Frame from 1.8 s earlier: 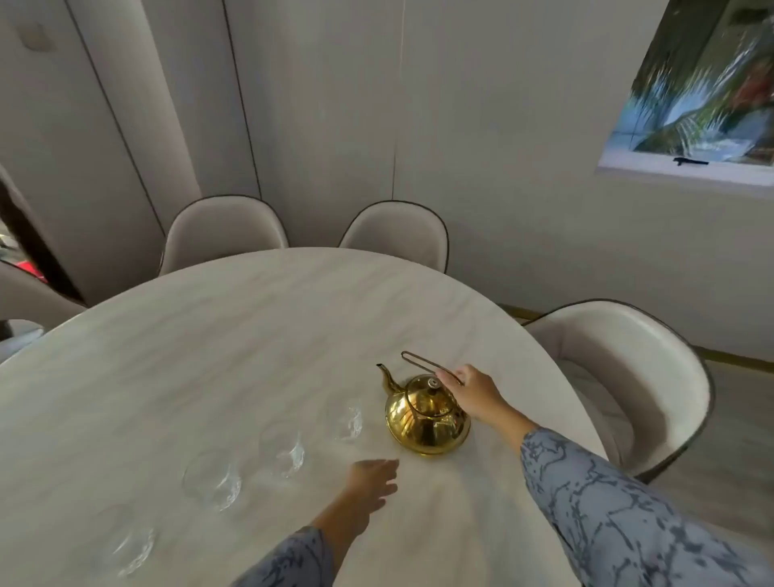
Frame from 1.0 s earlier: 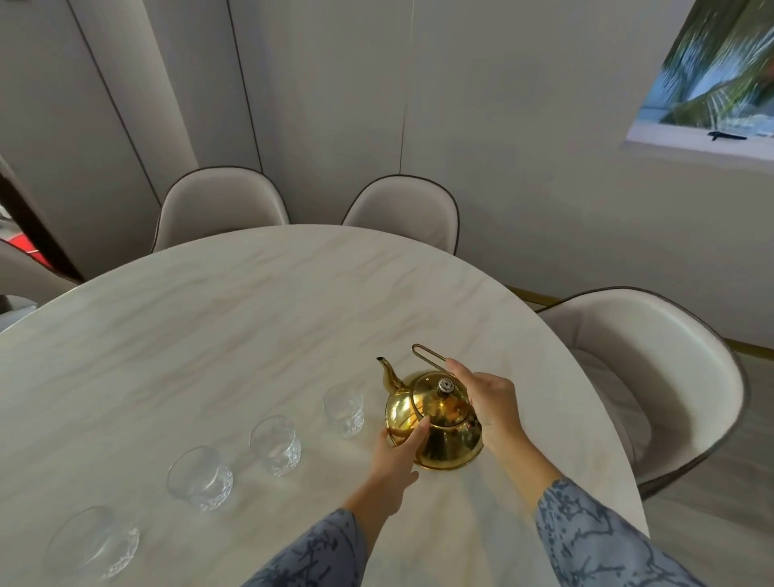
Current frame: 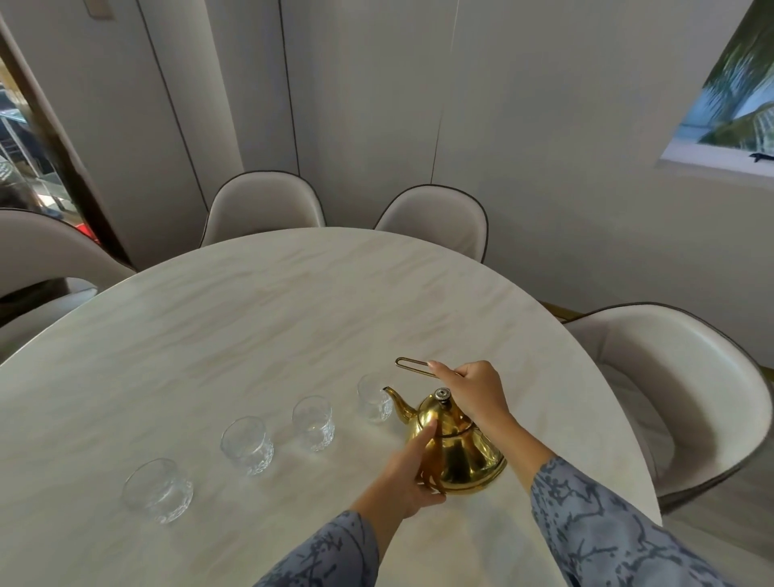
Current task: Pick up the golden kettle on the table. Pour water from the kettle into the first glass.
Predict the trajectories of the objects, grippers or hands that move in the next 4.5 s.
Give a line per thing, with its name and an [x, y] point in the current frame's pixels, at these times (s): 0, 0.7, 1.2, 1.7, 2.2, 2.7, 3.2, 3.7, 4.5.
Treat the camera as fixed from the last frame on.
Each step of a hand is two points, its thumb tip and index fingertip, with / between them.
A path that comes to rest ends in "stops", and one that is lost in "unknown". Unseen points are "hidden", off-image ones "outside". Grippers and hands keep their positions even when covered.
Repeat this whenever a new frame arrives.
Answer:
golden kettle: [456, 443] [451, 430] [453, 426] [458, 425] [460, 423] [459, 421] [461, 419] [461, 419] [447, 434]
left hand: [444, 421]/[429, 449] [433, 407]/[426, 438] [436, 402]/[428, 435] [440, 401]/[433, 434] [442, 398]/[433, 430] [441, 396]/[437, 428] [443, 396]/[440, 429] [444, 397]/[440, 430] [430, 408]/[423, 432]
right hand: [429, 362]/[462, 394] [410, 346]/[436, 371] [410, 341]/[433, 365] [414, 340]/[437, 361] [411, 339]/[434, 356] [410, 338]/[434, 353] [410, 336]/[432, 344] [411, 335]/[433, 346] [421, 346]/[443, 382]

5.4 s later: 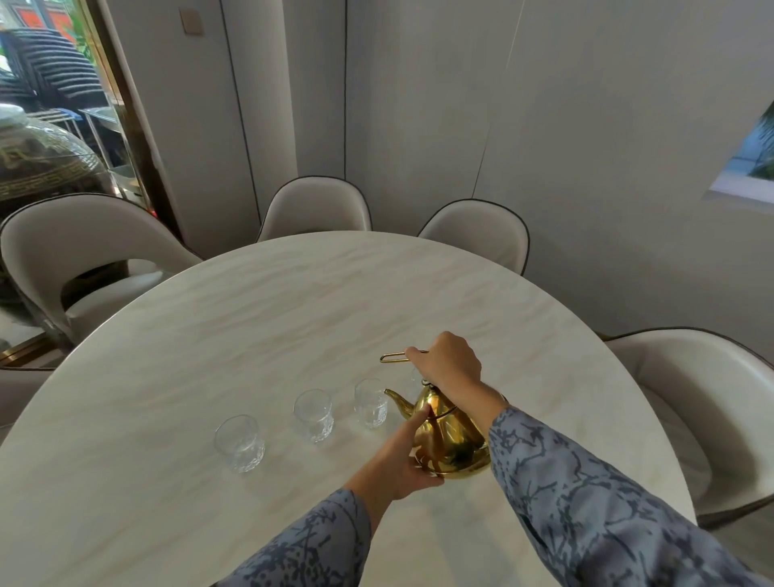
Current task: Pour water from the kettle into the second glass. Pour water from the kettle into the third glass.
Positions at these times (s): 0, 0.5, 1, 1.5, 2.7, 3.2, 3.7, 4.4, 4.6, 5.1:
golden kettle: [452, 432] [457, 428] [462, 420] [460, 421] [459, 417] [449, 427] [439, 429] [391, 433] [395, 428] [401, 423]
left hand: [436, 407]/[431, 439] [441, 402]/[435, 436] [448, 395]/[439, 433] [446, 398]/[435, 434] [445, 391]/[436, 431] [434, 404]/[421, 430] [421, 404]/[409, 427] [373, 409]/[370, 438] [375, 405]/[377, 437] [380, 400]/[383, 435]
right hand: [413, 347]/[434, 364] [410, 343]/[431, 357] [413, 334]/[434, 344] [412, 336]/[433, 344] [410, 336]/[430, 344] [415, 347]/[439, 366] [409, 347]/[438, 373] [340, 351]/[361, 362] [339, 348]/[360, 357] [341, 344]/[362, 349]

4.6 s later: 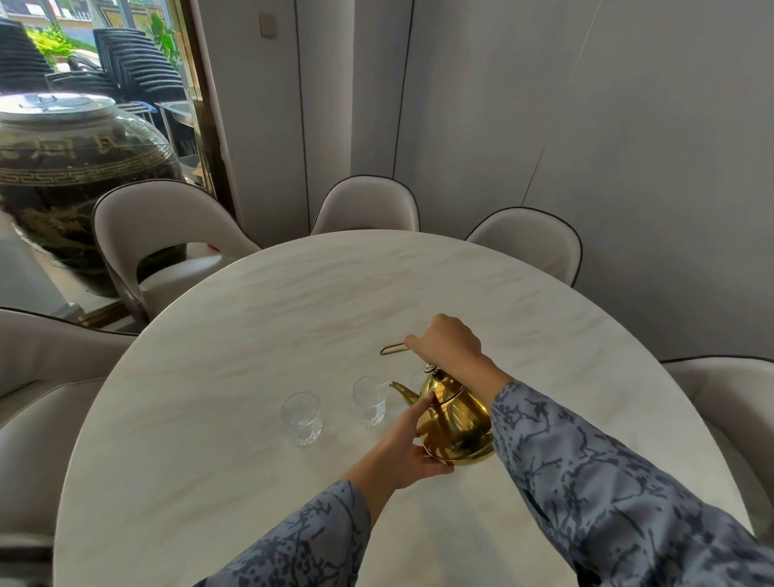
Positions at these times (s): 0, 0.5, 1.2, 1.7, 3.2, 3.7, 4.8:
golden kettle: [457, 419] [463, 414] [456, 415] [457, 418] [450, 428] [432, 436] [369, 430]
left hand: [441, 394]/[434, 427] [446, 390]/[440, 425] [438, 392]/[433, 431] [440, 395]/[433, 432] [429, 406]/[412, 429] [406, 412]/[398, 435] [350, 411]/[357, 446]
right hand: [409, 337]/[429, 347] [411, 333]/[431, 340] [404, 339]/[423, 345] [403, 341]/[423, 349] [416, 345]/[439, 365] [394, 351]/[418, 371] [314, 354]/[332, 362]

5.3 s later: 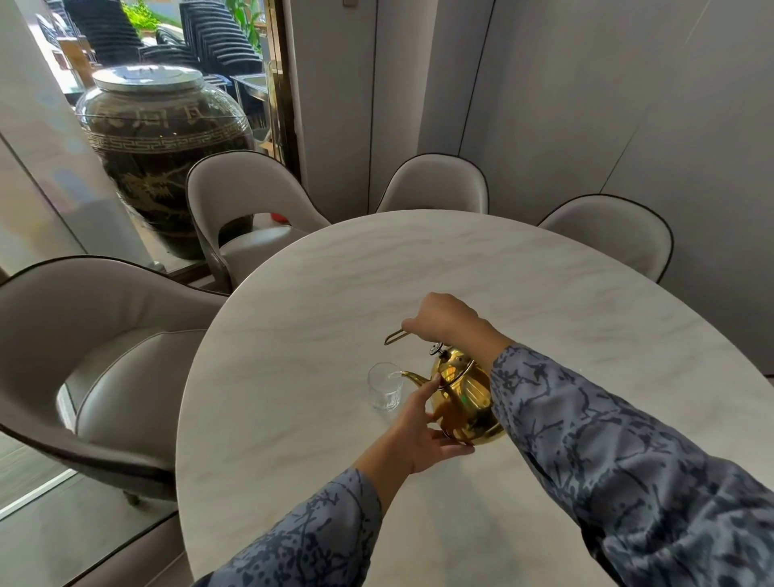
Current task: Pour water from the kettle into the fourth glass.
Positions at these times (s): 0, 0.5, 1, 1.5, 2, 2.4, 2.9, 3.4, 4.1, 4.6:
golden kettle: [466, 397] [468, 393] [471, 388] [474, 384] [472, 395] [471, 409] [516, 420] [669, 445] [682, 415] [674, 410]
left hand: [449, 377]/[448, 415] [451, 374]/[448, 413] [452, 370]/[450, 410] [456, 367]/[456, 406] [454, 375]/[449, 411] [449, 388]/[442, 412] [500, 396]/[471, 412] [654, 419]/[606, 428] [670, 399]/[643, 409] [665, 396]/[640, 406]
right hand: [406, 321]/[426, 326] [406, 320]/[426, 325] [408, 315]/[426, 318] [411, 312]/[429, 314] [415, 319]/[437, 327] [431, 332]/[455, 350] [511, 334]/[548, 373] [692, 370]/[726, 418] [712, 367]/[722, 403] [700, 368]/[702, 400]

